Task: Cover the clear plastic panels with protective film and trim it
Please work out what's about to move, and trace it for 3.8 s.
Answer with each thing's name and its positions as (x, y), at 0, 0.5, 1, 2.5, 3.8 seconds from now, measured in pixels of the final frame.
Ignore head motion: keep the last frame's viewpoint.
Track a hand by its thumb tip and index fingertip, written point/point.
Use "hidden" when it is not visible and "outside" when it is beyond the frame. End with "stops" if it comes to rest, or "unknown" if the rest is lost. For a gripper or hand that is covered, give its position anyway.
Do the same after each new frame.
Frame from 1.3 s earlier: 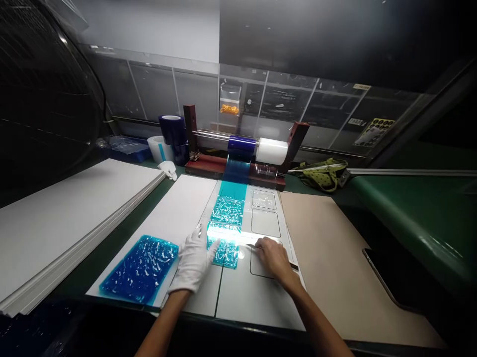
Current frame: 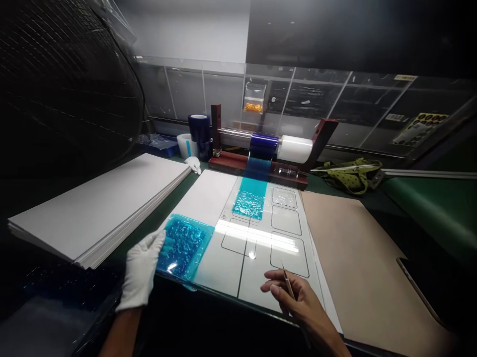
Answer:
plastic panel covered with blue film: (183, 248) (179, 247) (179, 246) hidden (207, 238)
slim metal craft knife: (294, 302) (290, 301) (293, 292) (316, 220) (384, 302)
clear plastic panel: (284, 197) (284, 197) (284, 197) (287, 197) (280, 284)
left hand: (169, 235)/(168, 229) (167, 229)/(166, 227) (166, 229)/(166, 227) (293, 215)/(291, 199) (283, 310)/(290, 294)
right hand: (270, 282)/(263, 277) (267, 281)/(263, 280) (271, 276)/(266, 275) (307, 214)/(306, 215) (390, 299)/(372, 284)

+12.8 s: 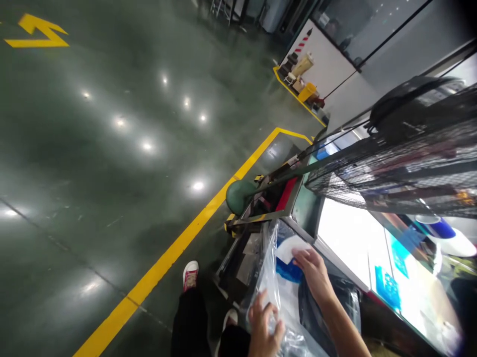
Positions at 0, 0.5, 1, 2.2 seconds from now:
large clear plastic bag: (294, 296) (285, 295) (284, 295) (284, 289)
left hand: (279, 324)/(276, 309) (289, 336)/(275, 292) (283, 337)/(272, 295) (277, 323)/(265, 294)
right hand: (290, 249)/(289, 249) (250, 246)/(250, 241) (251, 250)/(251, 244) (254, 242)/(254, 235)

